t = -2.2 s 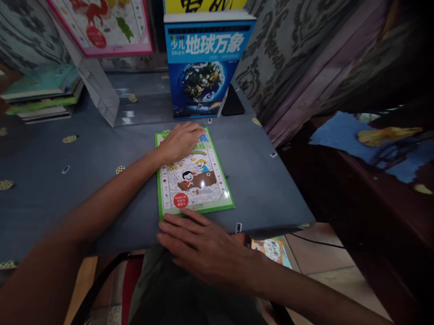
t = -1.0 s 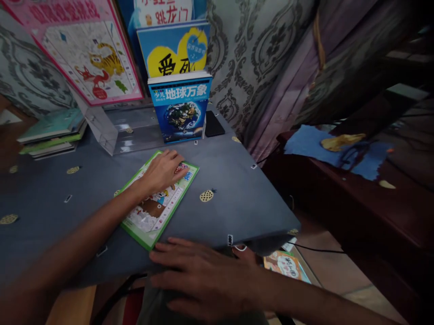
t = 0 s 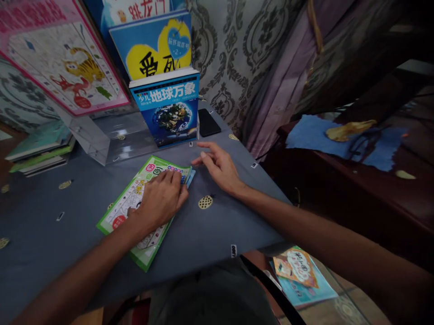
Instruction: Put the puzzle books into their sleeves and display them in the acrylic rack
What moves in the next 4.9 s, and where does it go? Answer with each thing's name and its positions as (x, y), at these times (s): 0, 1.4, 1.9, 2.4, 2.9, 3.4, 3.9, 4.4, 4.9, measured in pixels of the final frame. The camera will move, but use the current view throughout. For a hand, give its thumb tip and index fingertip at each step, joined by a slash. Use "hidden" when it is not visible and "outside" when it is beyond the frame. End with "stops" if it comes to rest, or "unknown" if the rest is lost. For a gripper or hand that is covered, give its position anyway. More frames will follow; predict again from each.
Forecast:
green puzzle book in clear sleeve: (147, 207) (148, 206) (151, 205) (167, 192) (161, 193) (161, 193) (159, 195) (166, 195) (165, 194)
left hand: (183, 183)/(178, 183) (185, 184)/(181, 184) (165, 188)/(171, 177) (164, 179)/(161, 167) (192, 231)/(194, 208) (188, 222)/(191, 211) (186, 219)/(191, 209) (160, 189)/(162, 178) (146, 183)/(143, 172)
right hand: (199, 153)/(194, 146) (195, 161)/(187, 161) (189, 176)/(183, 174) (175, 162)/(168, 157) (192, 193)/(182, 192) (202, 198)/(192, 196) (195, 220)/(197, 227) (168, 178)/(160, 171) (170, 189)/(167, 173)

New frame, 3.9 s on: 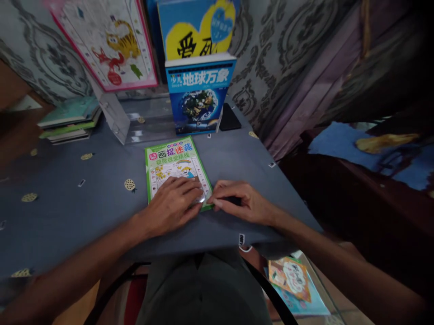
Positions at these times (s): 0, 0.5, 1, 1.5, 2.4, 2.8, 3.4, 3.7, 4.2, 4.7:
green puzzle book in clear sleeve: (177, 175) (180, 179) (179, 178) (177, 179) (148, 169) (160, 166) (151, 153) (150, 151) (144, 144) (145, 138)
left hand: (200, 202)/(205, 194) (176, 172)/(179, 163) (162, 165)/(160, 154) (153, 149)/(157, 150) unknown
right hand: (212, 202)/(210, 210) (184, 163)/(177, 156) (184, 173)/(183, 159) (186, 192)/(184, 169) (159, 152)/(150, 147) (177, 148)/(169, 146) (172, 140)/(169, 133) (173, 138)/(170, 131) (171, 139)/(169, 134) (174, 142)/(171, 129)

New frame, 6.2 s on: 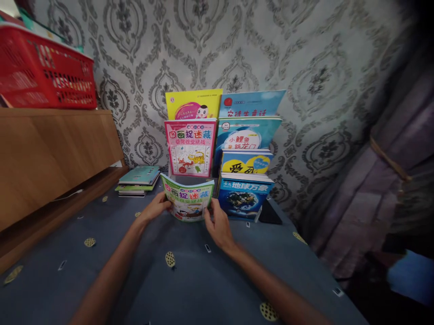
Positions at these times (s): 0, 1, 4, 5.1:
green puzzle book in clear sleeve: (188, 200) (187, 185) (194, 131) (189, 141)
left hand: (171, 206)/(177, 200) (171, 189)/(172, 182) (174, 142)/(175, 137) (173, 151)/(174, 144)
right hand: (206, 208)/(203, 204) (205, 195)/(203, 193) unknown

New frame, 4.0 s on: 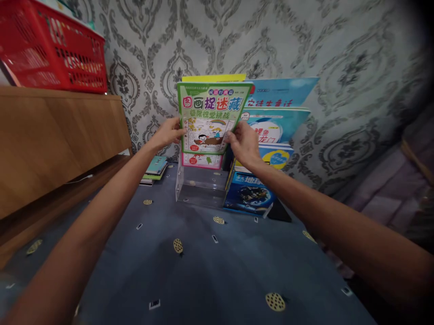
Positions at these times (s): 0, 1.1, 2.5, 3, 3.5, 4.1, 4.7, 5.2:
green puzzle book in clear sleeve: (209, 120) (203, 131) (205, 139) stops
left hand: (187, 132)/(189, 126) (184, 141)/(186, 134) (187, 136)/(184, 136) (185, 136)/(184, 138) (186, 137)/(184, 137) (185, 138)/(184, 139) (201, 108)/(204, 99) (226, 117)/(222, 106)

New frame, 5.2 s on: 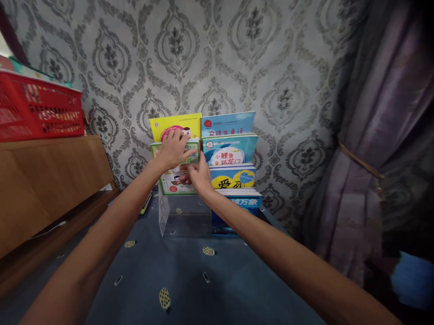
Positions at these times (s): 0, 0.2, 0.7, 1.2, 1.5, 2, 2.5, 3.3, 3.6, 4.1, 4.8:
teal paperback book: (119, 200) (119, 200) (119, 200) (119, 200) (119, 200) (119, 200) (119, 200) (125, 202) (125, 201) (121, 210) (134, 299)
left hand: (193, 148)/(188, 139) (189, 148)/(184, 142) (190, 149)/(187, 141) (181, 149)/(177, 141) (161, 151)/(156, 143) (162, 159)/(158, 157) (160, 175)/(156, 168) (140, 206)/(136, 200) (139, 207)/(137, 204) (131, 216)/(134, 212) (145, 265)/(144, 262)
right hand: (188, 167)/(199, 150) (188, 166)/(196, 152) (186, 169)/(193, 155) (187, 174)/(191, 161) (187, 178)/(195, 164) (185, 222)/(191, 201) (181, 271)/(182, 247) (178, 275)/(178, 260) (178, 276)/(176, 265) (178, 279)/(174, 269) (180, 281)/(174, 269)

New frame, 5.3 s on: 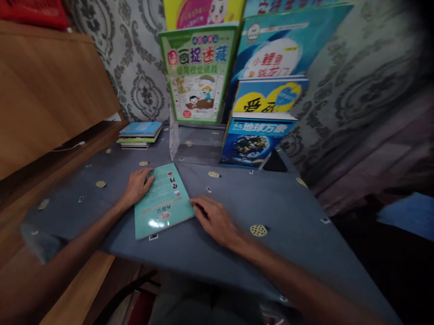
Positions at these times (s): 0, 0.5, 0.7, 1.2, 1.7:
teal paperback book: (161, 200) (243, 221) (261, 224) (261, 221) (257, 213)
left hand: (153, 176)/(155, 171) (221, 187)/(224, 180) (233, 187)/(236, 181) (231, 187)/(235, 184) (221, 182)/(226, 180)
right hand: (195, 206)/(186, 204) (255, 206)/(244, 201) (255, 200)/(243, 195) (255, 193)/(248, 184) (259, 193)/(252, 184)

